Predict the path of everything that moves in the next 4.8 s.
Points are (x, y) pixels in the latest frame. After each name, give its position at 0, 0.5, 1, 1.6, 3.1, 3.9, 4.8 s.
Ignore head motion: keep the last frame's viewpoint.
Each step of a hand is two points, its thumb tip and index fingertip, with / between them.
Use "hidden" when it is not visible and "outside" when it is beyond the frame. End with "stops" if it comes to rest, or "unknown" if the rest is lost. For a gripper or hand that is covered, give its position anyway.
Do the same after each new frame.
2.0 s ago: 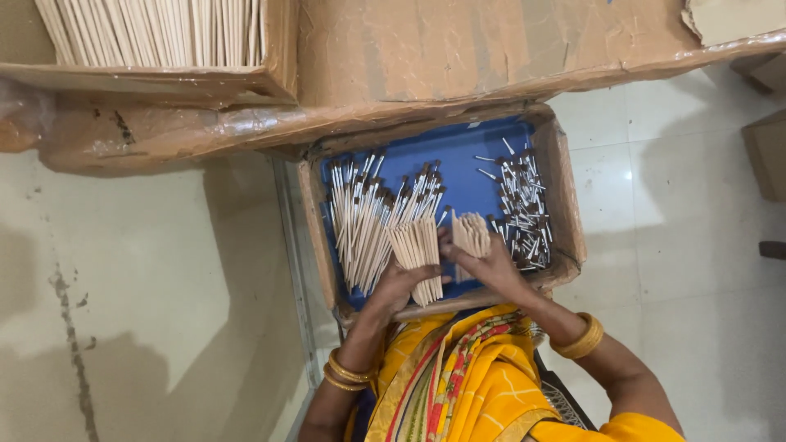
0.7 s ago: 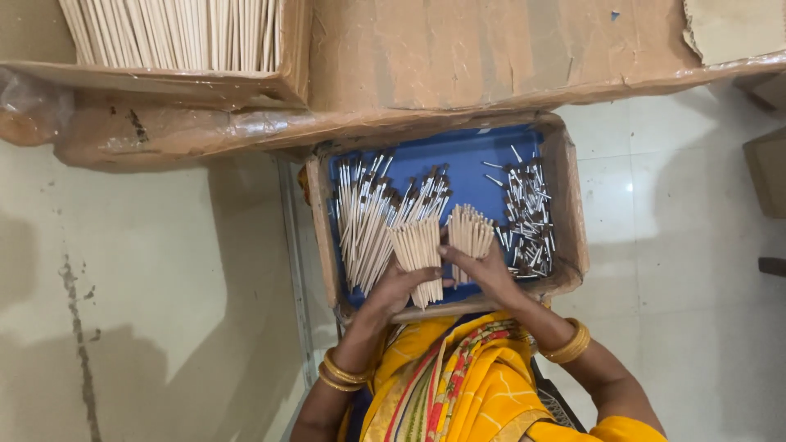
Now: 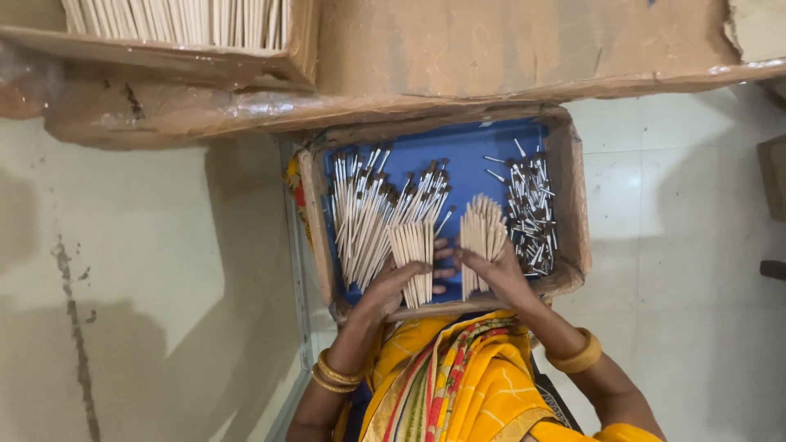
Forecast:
bundle of wooden brush handles: (481, 239) (472, 232) (454, 284) (463, 235) (463, 286) (470, 245) (462, 232)
right hand: (459, 252)/(455, 235) (452, 245)/(449, 230) (450, 279)/(444, 261) (444, 246)/(442, 228) (446, 283)/(449, 255) (454, 267)/(458, 239) (440, 249)/(439, 231)

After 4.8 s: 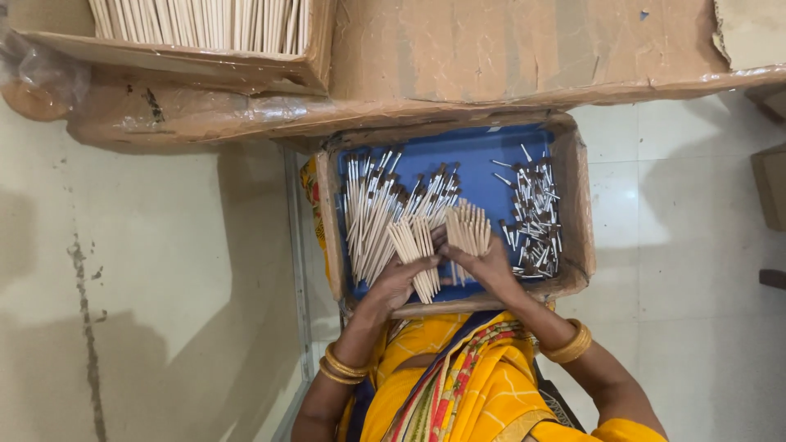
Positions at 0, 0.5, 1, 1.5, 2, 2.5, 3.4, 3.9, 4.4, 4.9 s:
bundle of wooden brush handles: (467, 236) (454, 281) (464, 232) (489, 248) (446, 289) (451, 286) (468, 237) (462, 275) (452, 239) (476, 228)
right hand: (445, 252)/(444, 235) (456, 279)/(438, 263) (445, 249)/(445, 228) (472, 271)/(470, 251) (446, 294)/(434, 261) (459, 280)/(439, 261) (451, 261)/(449, 232) (449, 268)/(453, 249) (439, 253)/(439, 232) (456, 249)/(457, 222)

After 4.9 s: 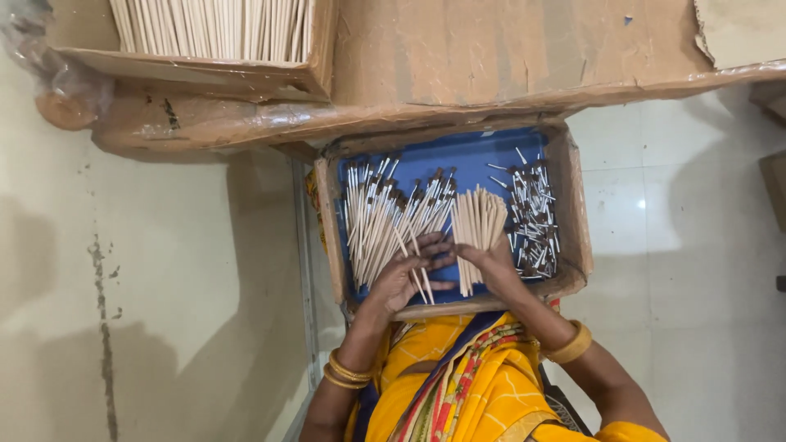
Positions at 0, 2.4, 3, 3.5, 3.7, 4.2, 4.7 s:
bundle of wooden brush handles: (478, 233) (542, 4) (523, 44) (520, 37) (516, 32) (502, 44) (524, 156)
right hand: (458, 254)/(459, 227) (506, 45)/(514, 26) (480, 93)/(463, 45) (474, 90)/(463, 47) (473, 89)/(465, 48) (471, 83)/(477, 48) (438, 154)/(451, 158)

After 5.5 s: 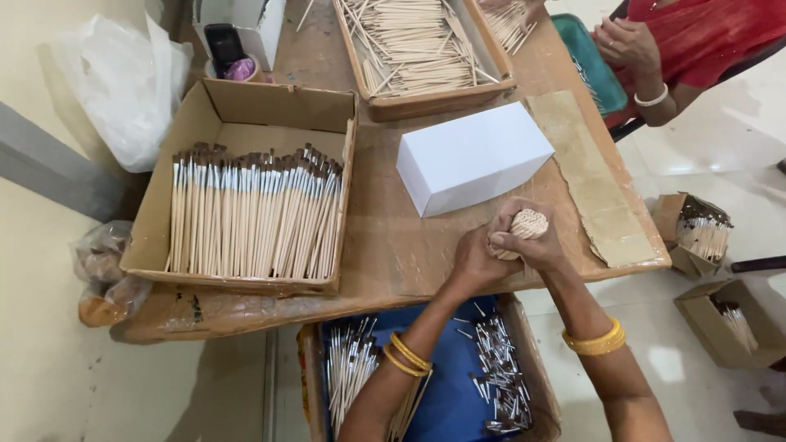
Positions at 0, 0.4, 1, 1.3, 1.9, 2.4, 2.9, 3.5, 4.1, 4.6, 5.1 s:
bundle of wooden brush handles: (522, 231) (522, 236) (537, 240) (535, 237) (535, 235) (525, 236) (528, 234) (535, 234) (539, 231) stops
white cardboard box: (473, 157) (473, 157) (473, 157) (482, 155) (491, 149) (477, 157) (495, 153) stops
left hand: (519, 264)/(510, 230) (529, 262)/(517, 224) (470, 207)/(431, 166) (464, 188)/(427, 121) (469, 196)/(440, 134) (461, 211)/(444, 144) (390, 161)/(384, 130) (407, 160)/(399, 146) (404, 156)/(407, 147) (408, 153)/(404, 147) (421, 151)/(410, 144)
right hand: (495, 235)/(506, 227) (489, 236)/(503, 230) (523, 216)/(537, 218) (514, 215)/(526, 217) (512, 216)/(525, 218) (500, 216)/(513, 218) (504, 216)/(516, 218) (511, 218)/(522, 218) (514, 216)/(525, 217) stops

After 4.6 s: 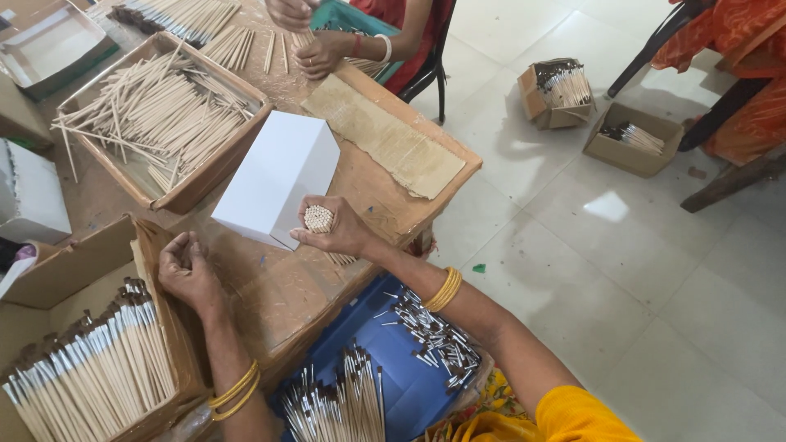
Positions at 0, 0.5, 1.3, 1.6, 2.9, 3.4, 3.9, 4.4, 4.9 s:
bundle of wooden brush handles: (327, 230) (327, 227) (309, 234) (312, 208) (227, 166) (225, 168) (244, 140) (355, 70) (379, 126)
white cardboard box: (276, 178) (276, 178) (258, 178) (216, 167) (88, 201) (89, 198) (143, 172) (242, 183) (262, 173)
left hand: (195, 237)/(187, 235) (198, 231)/(187, 231) (268, 234)/(187, 212) (200, 233)/(156, 224) (83, 272)/(117, 247) (83, 269)/(117, 244) (115, 243)/(122, 236) (256, 246)/(190, 205) (387, 236)/(360, 185)
right hand: (291, 236)/(305, 228) (293, 232)/(306, 224) (278, 236)/(288, 227) (290, 191)/(303, 187) (196, 155)/(210, 150) (193, 158)/(206, 154) (216, 120)/(229, 117) (333, 35)/(349, 40) (355, 109)/(369, 107)

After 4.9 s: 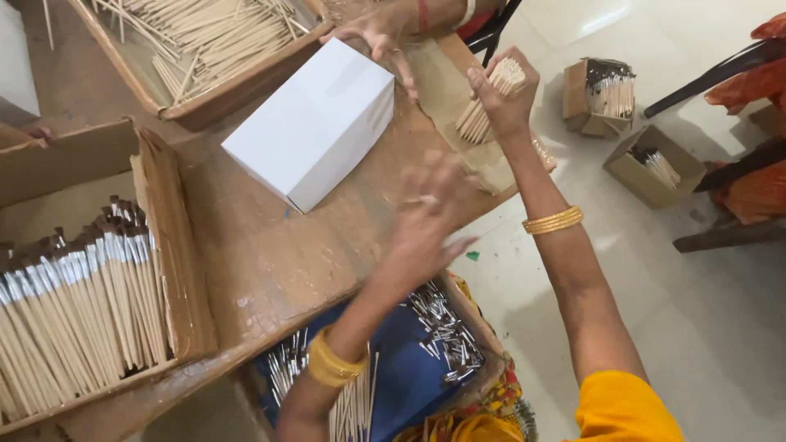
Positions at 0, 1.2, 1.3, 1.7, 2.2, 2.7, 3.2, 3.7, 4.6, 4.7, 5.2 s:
bundle of wooden brush handles: (491, 99) (511, 135) (524, 128) (577, 199) (464, 333) (357, 381) (364, 402) (342, 386) (345, 378) (343, 377) (302, 393)
single wooden brush handle: hidden hidden hidden hidden hidden hidden hidden hidden (380, 371) (379, 370) (357, 356)
left hand: (478, 239)/(473, 176) (465, 213)/(481, 189) (464, 214)/(479, 192) (465, 213)/(481, 197) (438, 327)/(441, 341) (372, 382)/(400, 368) (384, 416)/(376, 396) (366, 399)/(363, 379) (368, 389)/(370, 376) (370, 387)/(370, 375) (331, 401)/(317, 393)
right hand: (470, 69)/(488, 72) (490, 116)/(506, 121) (504, 103)/(518, 106) (580, 175)/(597, 176) (445, 374)/(445, 360) (392, 430)/outside (397, 293)/(383, 282) (391, 302)/(392, 295) (397, 321)/(398, 324) (397, 321)/(399, 326) (396, 289)/(391, 283)

